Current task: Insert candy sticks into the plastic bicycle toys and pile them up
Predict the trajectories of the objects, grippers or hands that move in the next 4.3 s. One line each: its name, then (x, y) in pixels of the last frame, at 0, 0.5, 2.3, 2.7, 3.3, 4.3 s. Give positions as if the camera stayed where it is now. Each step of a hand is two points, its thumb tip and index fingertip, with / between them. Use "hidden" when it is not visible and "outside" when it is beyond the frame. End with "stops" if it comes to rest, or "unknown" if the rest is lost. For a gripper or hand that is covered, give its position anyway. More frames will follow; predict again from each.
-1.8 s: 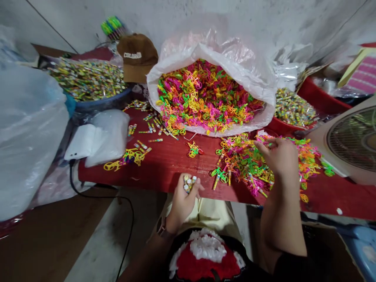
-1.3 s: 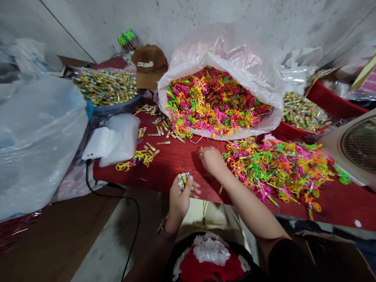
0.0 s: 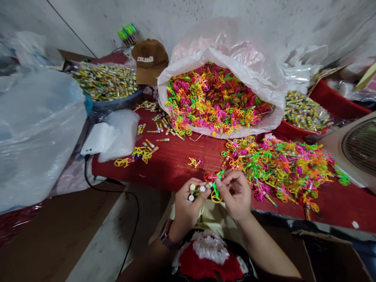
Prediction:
first bunch of candy sticks: (196, 191) (198, 201) (187, 178) (199, 191) (202, 198) (189, 183)
yellow toy bicycle with magenta wheel: (194, 162) (194, 162) (197, 176) (220, 181) (215, 187) hidden
left hand: (210, 187)/(207, 187) (210, 196)/(208, 194) (192, 177)/(193, 168) (207, 191)/(211, 185) (206, 198)/(213, 189) (196, 180)/(199, 178)
right hand: (218, 181)/(224, 184) (216, 184)/(223, 188) (201, 174)/(195, 168) (216, 180)/(218, 184) (213, 179)/(218, 191) (246, 153)/(259, 155)

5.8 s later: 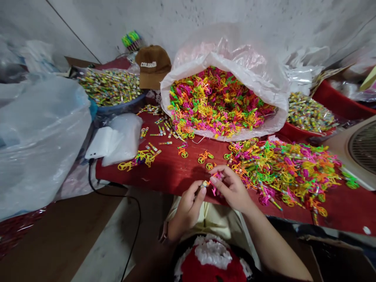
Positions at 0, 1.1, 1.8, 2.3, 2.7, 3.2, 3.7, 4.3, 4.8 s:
first bunch of candy sticks: (203, 186) (208, 185) (210, 199) (193, 182) (192, 181) (190, 180) (201, 183) (209, 187) hidden
orange toy bicycle with pink and yellow wheels: (210, 166) (210, 166) (210, 166) (210, 166) (209, 166) (203, 175) (207, 182) (213, 186) (212, 189)
left hand: (206, 189)/(211, 186) (210, 189)/(213, 183) (216, 198)/(221, 198) (197, 181)/(197, 178) unknown
right hand: (211, 178)/(211, 171) (219, 178)/(220, 186) (220, 181)/(222, 190) (212, 169)/(213, 162) (213, 168)/(209, 162) (208, 180)/(199, 173) (208, 176)/(204, 165) (212, 178)/(206, 174) (210, 182)/(203, 177)

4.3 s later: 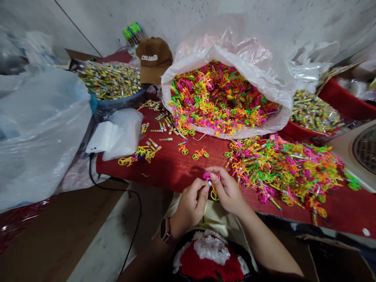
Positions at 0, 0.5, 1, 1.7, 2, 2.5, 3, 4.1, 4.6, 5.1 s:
second bunch of candy sticks: hidden hidden hidden hidden hidden hidden hidden (147, 120) (153, 125) (159, 129)
left hand: (207, 188)/(210, 190) (210, 193)/(212, 198) (201, 183)/(202, 178) (170, 141)/(173, 136) (154, 139)/(153, 134) (162, 135)/(161, 131) (160, 141)/(155, 138) (157, 117)/(153, 120) (155, 125)/(151, 122) unknown
right hand: (212, 176)/(206, 171) (209, 179)/(203, 174) (301, 140)/(313, 137) (199, 167)/(198, 160) stops

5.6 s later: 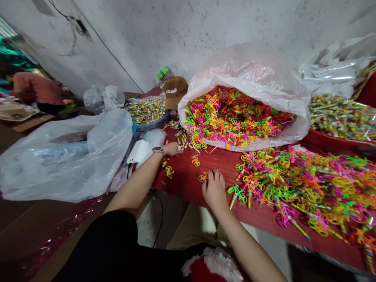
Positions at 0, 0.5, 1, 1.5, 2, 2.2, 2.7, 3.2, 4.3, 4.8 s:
orange toy bicycle with yellow wheels: (204, 177) (209, 178) (213, 175) (213, 190) (216, 194) (216, 195) (215, 196) (219, 200) hidden hidden
orange toy bicycle with yellow and purple wheels: (196, 160) (196, 160) (196, 160) (196, 160) (196, 160) (196, 160) (196, 160) (196, 160) (196, 160) (203, 168)
second bunch of candy sticks: (179, 148) (191, 169) (194, 183) (197, 199) (201, 205) (204, 210) (203, 213) (208, 216) (189, 184) (187, 183)
left hand: (185, 153)/(179, 153) (196, 169)/(193, 169) (200, 183)/(197, 181) (211, 199)/(206, 194) (213, 207)/(214, 202) (211, 211)/(216, 204) (208, 214)/(215, 205) (206, 216)/(216, 206) (197, 181)/(198, 183) (196, 180)/(195, 183)
right hand: (208, 181)/(207, 174) (209, 180)/(211, 181) (211, 175)/(213, 170) (216, 191)/(215, 175) (220, 192)/(219, 180) (220, 193)/(217, 182) (220, 197)/(216, 184) (223, 200)/(217, 186) (206, 160)/(201, 155) (201, 171)/(200, 164)

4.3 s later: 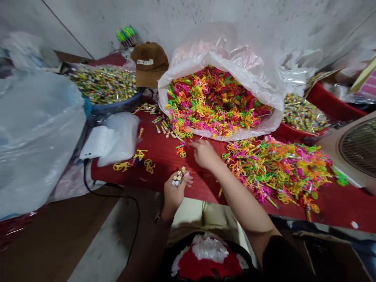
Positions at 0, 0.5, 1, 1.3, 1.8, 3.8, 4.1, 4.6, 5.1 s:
orange toy bicycle with yellow and purple wheels: (181, 150) (190, 159) (206, 177) (206, 180) (207, 183) hidden hidden hidden hidden
second bunch of candy sticks: (179, 177) (177, 177) (187, 193) (189, 194) (192, 203) (181, 175) (184, 178) (192, 194) (202, 203)
yellow-orange toy bicycle with pink wheels: hidden hidden hidden hidden hidden hidden (214, 145) (223, 187) (220, 195)
left hand: (188, 173)/(188, 175) (188, 173)/(185, 175) (201, 187)/(197, 185) (204, 190)/(202, 188) (207, 196)/(206, 196) (189, 173)/(184, 175) (194, 177)/(189, 178) (205, 190)/(204, 186) (213, 199)/(216, 194)
right hand: (196, 150)/(189, 145) (191, 162)/(189, 154) (209, 167)/(210, 171) (210, 173)/(208, 180) (213, 179)/(214, 187) unknown

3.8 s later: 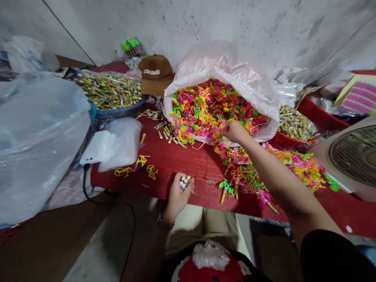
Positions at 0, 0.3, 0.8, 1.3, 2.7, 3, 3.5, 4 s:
second bunch of candy sticks: (185, 182) (188, 185) (198, 200) (209, 209) (217, 226) (221, 231) (217, 219) (187, 187)
yellow-orange toy bicycle with pink wheels: hidden (221, 152) (230, 193) (228, 201) (227, 205) (229, 208) (231, 192) (287, 156)
left hand: (193, 179)/(188, 181) (199, 183)/(193, 184) (211, 196)/(209, 192) (219, 205)/(222, 200) (221, 217)/(225, 212) (225, 219)/(230, 214) (223, 213)/(224, 202) (195, 184)/(189, 183)

